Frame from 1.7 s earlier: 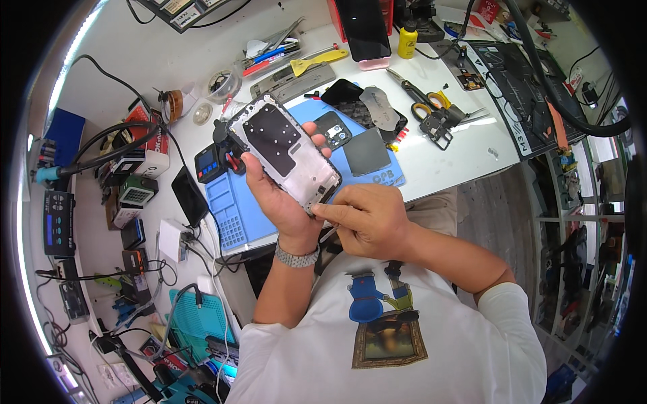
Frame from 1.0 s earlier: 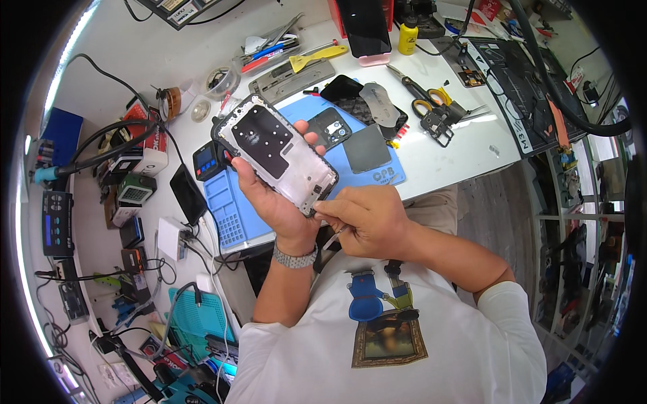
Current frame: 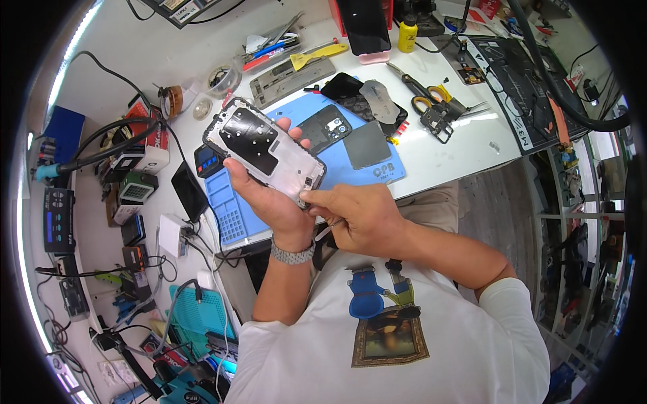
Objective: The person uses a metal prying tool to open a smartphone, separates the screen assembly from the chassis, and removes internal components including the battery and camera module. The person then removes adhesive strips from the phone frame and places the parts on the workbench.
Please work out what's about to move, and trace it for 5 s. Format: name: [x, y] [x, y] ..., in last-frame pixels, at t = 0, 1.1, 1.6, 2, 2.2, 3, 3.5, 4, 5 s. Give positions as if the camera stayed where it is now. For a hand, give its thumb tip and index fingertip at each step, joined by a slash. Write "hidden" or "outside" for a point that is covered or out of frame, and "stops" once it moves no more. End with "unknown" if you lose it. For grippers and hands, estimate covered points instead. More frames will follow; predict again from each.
silver phone frame with black patch: [266, 151] [314, 204] [435, 184] [424, 194] [415, 200] [419, 208] [427, 215] [425, 216] [414, 228]
thin metal prying tool: [325, 232] hidden [463, 245] [475, 237] [456, 239] [463, 244] [462, 242] [472, 237] [465, 231]
left hand: [218, 163]/[254, 121] [277, 254]/[307, 141] [369, 197]/[440, 142] [378, 192]/[420, 151] [374, 209]/[408, 156] [380, 217]/[416, 170] [390, 213]/[426, 176] [387, 208]/[425, 178] [369, 259]/[416, 191]
right hand: [328, 214]/[312, 201] [354, 222]/[358, 221] [443, 245]/[443, 250] [466, 245]/[467, 242] [461, 253]/[461, 238] [467, 248]/[466, 229] [461, 249]/[457, 228] [470, 238]/[468, 217] [465, 245]/[463, 216]

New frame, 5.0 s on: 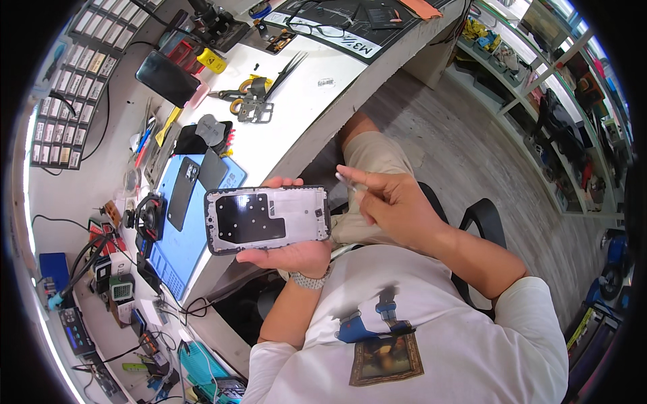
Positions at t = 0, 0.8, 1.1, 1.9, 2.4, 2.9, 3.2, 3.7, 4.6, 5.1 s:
silver phone frame with black patch: [268, 217] [274, 206] [273, 204] [332, 201] [346, 204] [351, 205] [351, 203] [350, 201] [336, 193] [318, 188]
thin metal prying tool: [350, 184] [376, 153] [344, 198] [354, 157] [352, 167] [343, 193] [344, 192] [381, 198] [372, 220] [362, 235]
left hand: [230, 266]/[255, 183] [227, 235]/[254, 174] [231, 235]/[256, 173] [291, 189]/[339, 170] [312, 189]/[348, 176] [321, 190]/[347, 176] [321, 190]/[349, 176] [322, 188]/[348, 176] [302, 178]/[345, 166] [278, 182]/[327, 161]
right hand: [359, 198]/[339, 171] [374, 165]/[361, 137] [352, 211]/[329, 184] [372, 167]/[357, 154] [369, 178]/[355, 167] [360, 199]/[347, 192] [361, 196]/[348, 190] [359, 214]/[345, 209] [352, 242]/[340, 240] [343, 249]/[330, 240]

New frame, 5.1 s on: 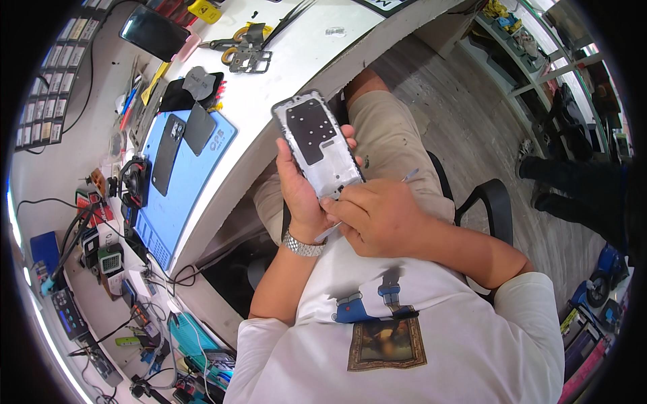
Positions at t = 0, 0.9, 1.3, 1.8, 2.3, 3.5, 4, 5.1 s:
silver phone frame with black patch: [318, 148] [283, 152] [282, 153] [288, 150] [273, 158] [357, 205] [144, 111] [145, 108]
thin metal prying tool: [366, 205] [402, 154] [385, 176] [370, 191] [345, 215] [422, 146] [277, 42] [145, 64]
left hand: [273, 140]/[331, 119] [229, 159]/[277, 115] [228, 158]/[273, 115] [236, 155]/[292, 115] [218, 171]/[253, 122] [329, 178]/[383, 175] [118, 126]/[140, 78] [122, 118]/[145, 83]
right hand: [342, 219]/[329, 209] [387, 146]/[388, 141] [373, 172]/[369, 169] [357, 204]/[346, 197] [349, 200]/[351, 193] [404, 162]/[406, 164] [289, 52]/[265, 45] [159, 64]/[142, 63]

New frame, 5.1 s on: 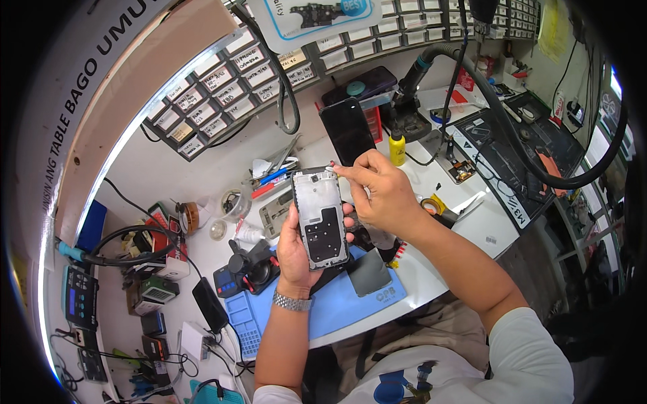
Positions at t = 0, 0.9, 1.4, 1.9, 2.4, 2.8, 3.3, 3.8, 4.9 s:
silver phone frame with black patch: [320, 217] [333, 227] [335, 226] [334, 227] [337, 227] [336, 228] [333, 223] [314, 213] [308, 211]
thin metal prying tool: [341, 174] [343, 178] [340, 183] [339, 181] [340, 187] [371, 191] [333, 209] [334, 245] [353, 228]
left hand: [288, 206]/[329, 190] [305, 208]/[345, 205] [306, 208]/[343, 203] [304, 209]/[345, 203] [309, 211]/[345, 202] [306, 214]/[337, 202] [305, 213]/[329, 200] [287, 208]/[317, 189] [278, 211]/[310, 185]
right hand: [354, 185]/[339, 171] [346, 189]/[333, 176] [352, 193]/[329, 179] [353, 190]/[332, 179] [352, 195]/[335, 184] [346, 208]/[331, 199] [328, 221]/[327, 209] [326, 253]/[327, 247] [325, 240]/[315, 233]

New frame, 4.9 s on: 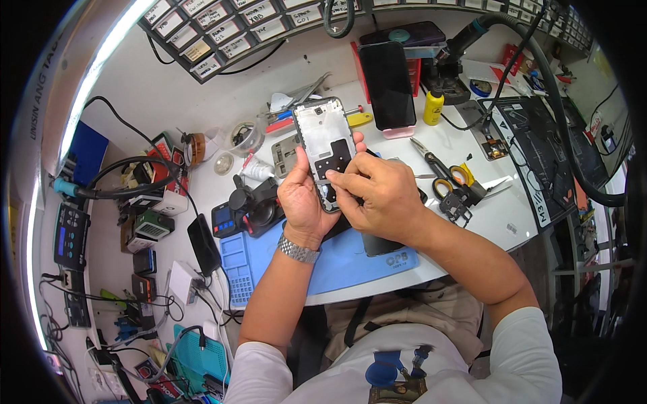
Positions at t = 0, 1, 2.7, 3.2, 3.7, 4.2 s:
right hand: [342, 187]/[333, 176] [343, 191]/[333, 182] [342, 196]/[328, 188] [340, 206]/[326, 201] [341, 200]/[325, 193] [342, 196]/[326, 186]

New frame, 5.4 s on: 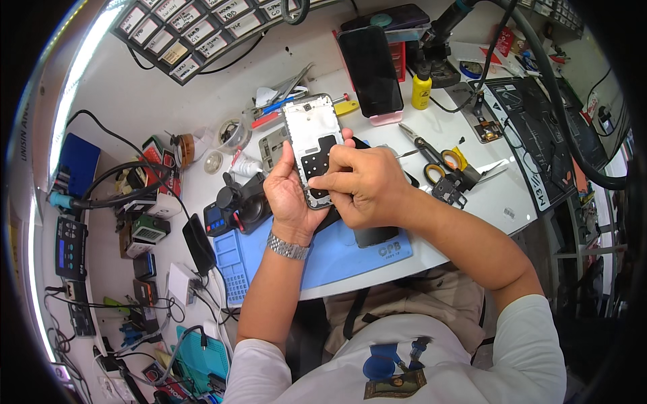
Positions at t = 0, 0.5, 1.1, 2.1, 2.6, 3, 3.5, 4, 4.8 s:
silver phone frame with black patch: [315, 149] [287, 137] [277, 138] [273, 139] [262, 142] [257, 141] [261, 142] [264, 143] [277, 142]
thin metal prying tool: [362, 170] [328, 184] [335, 179] [327, 219] [336, 186] [344, 148] [337, 159] [348, 163] [339, 165]
left hand: [281, 142]/[323, 120] [269, 145]/[276, 114] [265, 150]/[264, 118] [245, 149]/[255, 114] [221, 151]/[255, 109] [216, 151]/[251, 109] unknown
right hand: [336, 186]/[320, 186] [323, 190]/[321, 177] [322, 183]/[324, 175] [314, 201]/[312, 187] [318, 182]/[330, 165] [335, 147]/[341, 135] [333, 158]/[329, 152] [332, 172]/[318, 168] [324, 171]/[332, 165]

